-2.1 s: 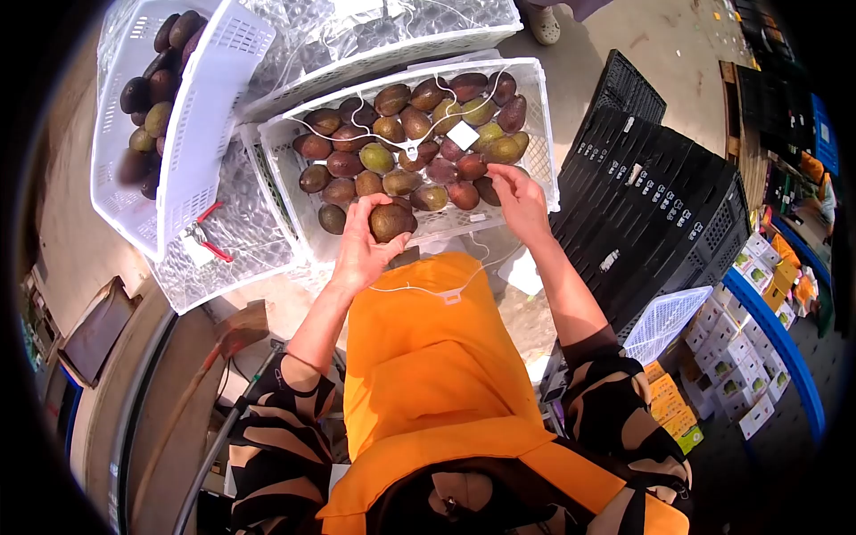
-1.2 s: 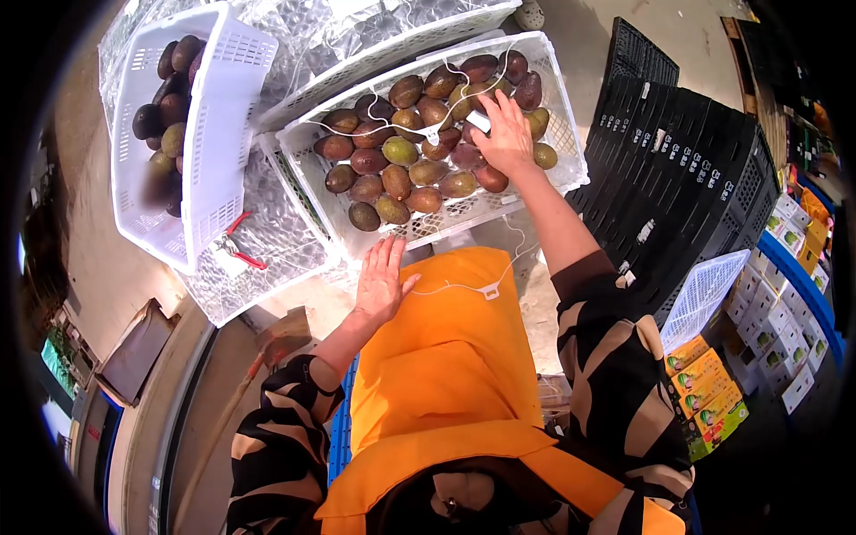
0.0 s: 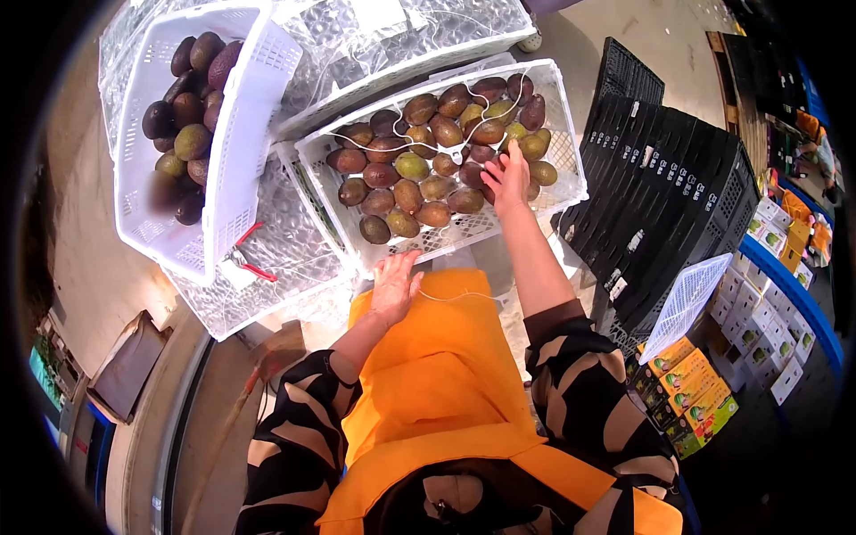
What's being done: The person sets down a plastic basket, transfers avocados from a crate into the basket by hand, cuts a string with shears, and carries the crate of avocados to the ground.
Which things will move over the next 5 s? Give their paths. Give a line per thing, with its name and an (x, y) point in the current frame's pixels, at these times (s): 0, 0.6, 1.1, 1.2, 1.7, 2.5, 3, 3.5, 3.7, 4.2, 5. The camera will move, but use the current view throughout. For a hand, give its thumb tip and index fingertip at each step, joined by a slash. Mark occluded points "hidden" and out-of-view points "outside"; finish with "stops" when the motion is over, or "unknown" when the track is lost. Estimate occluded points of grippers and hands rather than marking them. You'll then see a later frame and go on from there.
left hand: (418, 277)/(417, 253) (362, 251)/(370, 240) (384, 249)/(398, 221) (381, 252)/(395, 222) (387, 247)/(405, 223) (405, 236)/(404, 221) (405, 233)/(404, 224) (403, 234)/(403, 224) (404, 234)/(404, 224) (404, 233)/(403, 219) (419, 186)/(379, 165)
right hand: (512, 143)/(504, 149) (374, 257)/(378, 242) (397, 257)/(400, 246) (411, 245)/(411, 235) (440, 231)/(444, 224) (506, 198)/(513, 189) (539, 179)/(545, 141) (499, 168)/(513, 146) (494, 168)/(507, 151) (453, 183)/(498, 152) (454, 183)/(498, 151)

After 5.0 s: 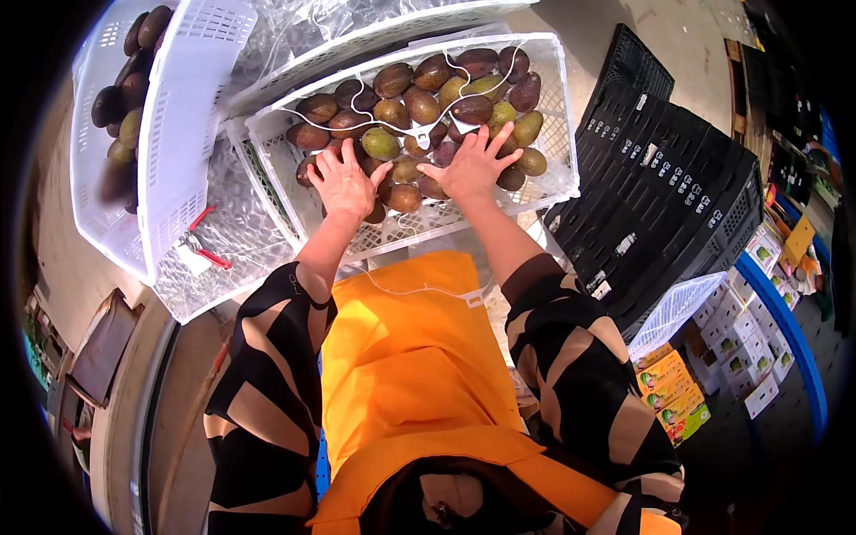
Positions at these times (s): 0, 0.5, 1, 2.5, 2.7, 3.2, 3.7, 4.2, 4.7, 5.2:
left hand: (385, 168)/(342, 142) (404, 150)/(351, 142) (404, 150)/(350, 140) (408, 147)/(353, 140) (408, 146)/(353, 141) (395, 150)/(351, 136) (394, 171)/(361, 135) (115, 185)/(100, 168) (138, 134)/(122, 104) (111, 142)/(91, 116)
right hand: (426, 166)/(480, 133) (473, 140)/(501, 111) (482, 115)/(490, 102) (422, 113)/(429, 74) (409, 112)/(413, 73) (351, 132)/(345, 93) (320, 142)/(309, 102) (355, 280)/(360, 248) (363, 276)/(363, 251) (366, 275)/(362, 250)

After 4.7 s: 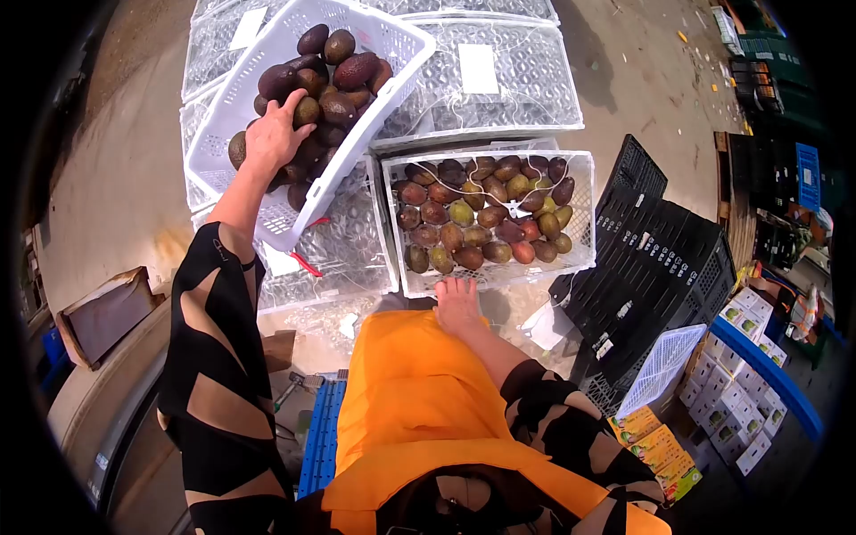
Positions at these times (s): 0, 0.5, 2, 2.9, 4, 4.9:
large reddish-purple avocado: (356, 70) (356, 70) (356, 70) (356, 70) (443, 228) (542, 242)
left hand: (308, 125)/(301, 91) (345, 114)/(348, 83) (315, 162)/(304, 132) (379, 180)/(376, 162) (455, 250)/(447, 194) (360, 83)/(326, 62)

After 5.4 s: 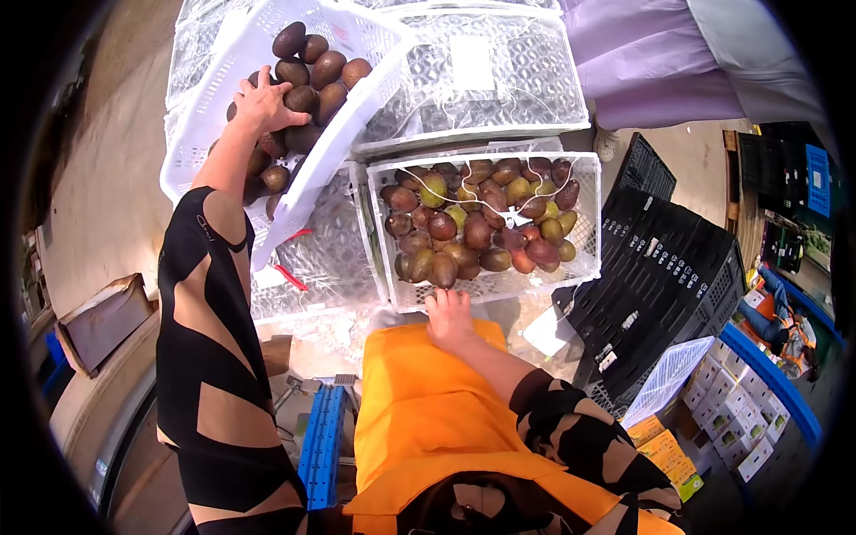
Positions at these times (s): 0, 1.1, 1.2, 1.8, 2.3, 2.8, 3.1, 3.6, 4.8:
white string with plastic tag: hidden hidden hidden hidden (382, 294) (439, 326) (439, 326) (431, 324) (442, 325)
long dark avocado: hidden (320, 156) (455, 201) (544, 223) stops
dark brown avocado: hidden (365, 203) (466, 258) hidden hidden hidden hidden hidden hidden
bumpy dark green avocado: (220, 157) (220, 157) (220, 157) (220, 157) (223, 140) hidden hidden hidden hidden
round olive-brown avocado: hidden hidden hidden hidden hidden (271, 172) (271, 172) (259, 196) hidden
dark brown avocado: hidden hidden hidden hidden hidden hidden (253, 157) (230, 179) hidden
dark red-brown avocado: (271, 136) (271, 136) (271, 136) (271, 136) (271, 136) (271, 136) (271, 136) (271, 136) (216, 143)
left hand: (298, 123)/(282, 89) (394, 207)/(358, 165) (475, 273)/(463, 230) (250, 213)/(233, 161) (238, 136)/(237, 144) (283, 181)/(268, 153) (269, 196)/(269, 161) (281, 223)/(254, 178) (201, 125)/(215, 128)
right hand: (431, 323)/(430, 303) (431, 319)/(429, 301) (434, 317)/(429, 299) (425, 322)/(428, 301) (361, 301)/(364, 289) (496, 240)/(516, 239) (449, 310)/(457, 295) (429, 337)/(428, 331) (415, 352)/(415, 348)

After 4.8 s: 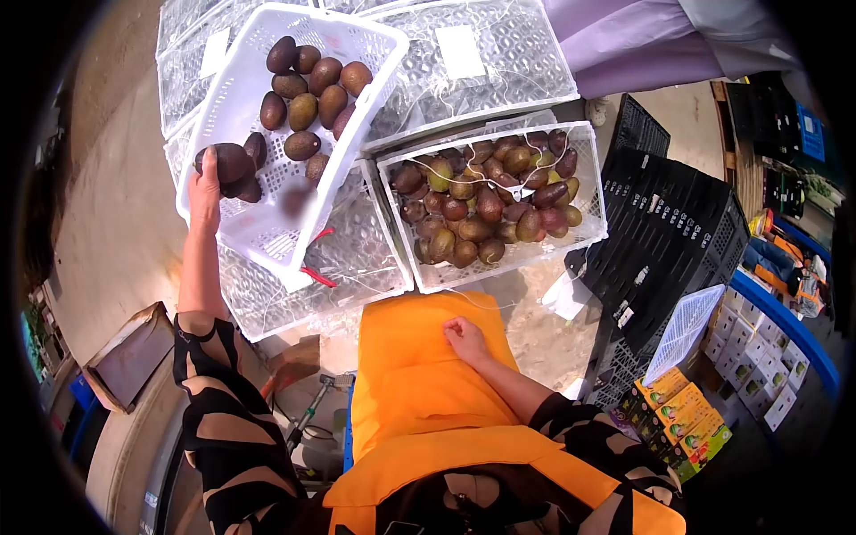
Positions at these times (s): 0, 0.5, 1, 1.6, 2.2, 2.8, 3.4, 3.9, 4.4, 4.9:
bumpy green-brown avocado: (302, 144) (302, 144) (302, 144) (302, 144) (302, 144) (302, 144) (301, 169) hidden hidden hidden
yellow-green avocado: (302, 111) (302, 111) (302, 111) (302, 111) (302, 111) (302, 111) (282, 142) hidden hidden hidden
dark reddish avocado: (273, 110) (273, 110) (273, 110) (273, 110) (273, 110) (273, 110) (273, 110) (273, 110) (269, 111) (279, 154)
left hand: (211, 148)/(223, 149) (376, 209)/(369, 193) (332, 165)/(312, 164) (277, 149)/(259, 134) (271, 161)/(245, 144) (368, 175)/(361, 130) (312, 149)/(278, 127) (326, 125)/(325, 117) (290, 117)/(279, 79) (291, 102)/(297, 71)
right hand: (445, 329)/(444, 326) (454, 324)/(452, 321) (468, 317)/(468, 314) stops

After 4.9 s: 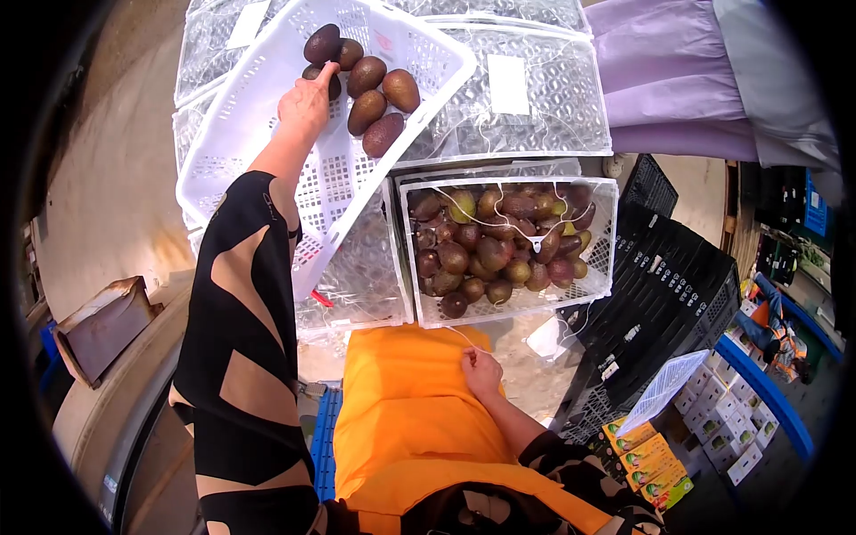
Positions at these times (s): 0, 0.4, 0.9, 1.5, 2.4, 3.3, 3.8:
white string with plastic tag: (473, 345) (473, 346) (471, 344) (471, 345) (496, 345) hidden hidden
dark reddish avocado: (304, 161) (327, 260) hidden hidden hidden hidden hidden
bumpy dark olive avocado: (322, 82) (350, 181) hidden hidden hidden hidden hidden
dark brown oval avocado: (366, 76) (366, 76) (366, 76) (276, 121) hidden hidden hidden
golden-brown avocado: (366, 111) (366, 111) (366, 111) (280, 160) hidden hidden hidden
left hand: (321, 98)/(335, 66) (301, 209)/(345, 158) (365, 98)/(357, 58) (280, 125)/(263, 106) (429, 378)/(429, 370) (300, 288)/(298, 282) (290, 301)/(291, 294)

